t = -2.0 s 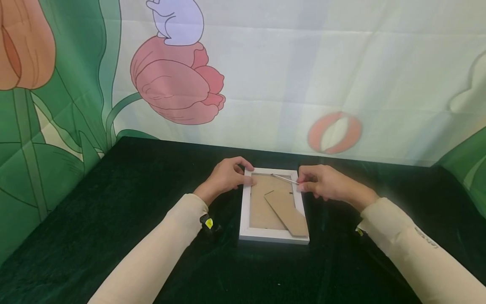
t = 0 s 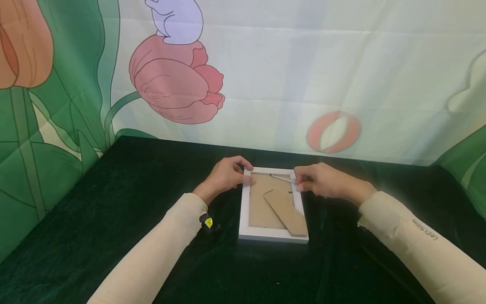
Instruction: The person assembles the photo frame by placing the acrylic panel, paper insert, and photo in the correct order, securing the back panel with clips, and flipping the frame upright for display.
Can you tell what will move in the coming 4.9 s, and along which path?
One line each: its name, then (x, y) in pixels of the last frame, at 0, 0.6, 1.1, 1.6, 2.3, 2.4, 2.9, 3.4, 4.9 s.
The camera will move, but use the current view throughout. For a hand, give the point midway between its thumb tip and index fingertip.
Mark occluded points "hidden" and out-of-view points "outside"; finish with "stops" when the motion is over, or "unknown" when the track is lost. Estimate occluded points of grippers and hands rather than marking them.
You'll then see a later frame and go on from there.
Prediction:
orange-handled screwdriver: (296, 182) (296, 182) (297, 182) (299, 175) (284, 192) (283, 192) (280, 194) stops
right hand: (293, 185) (293, 185) (293, 183) (296, 174) (282, 189) (280, 190) (278, 191) (278, 192) (278, 198)

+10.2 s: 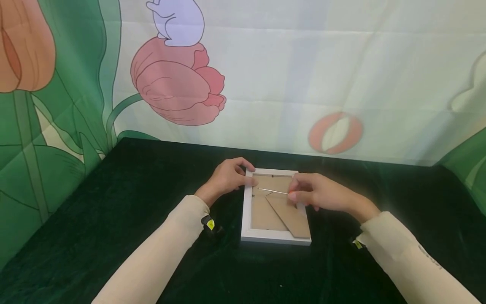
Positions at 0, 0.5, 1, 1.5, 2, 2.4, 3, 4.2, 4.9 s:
orange-handled screwdriver: (289, 194) (294, 204) (297, 212) (300, 219) (299, 222) stops
right hand: (285, 195) (290, 201) (294, 209) (296, 214) (297, 218) stops

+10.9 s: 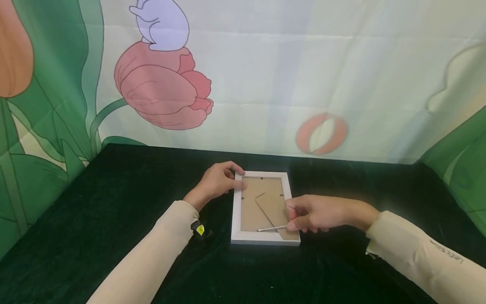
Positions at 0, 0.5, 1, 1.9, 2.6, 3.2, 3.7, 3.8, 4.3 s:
orange-handled screwdriver: (288, 225) (292, 210) (291, 185) (297, 155) (314, 164) (317, 170) stops
right hand: (287, 220) (289, 207) (288, 187) (292, 160) (308, 166) (314, 171) stops

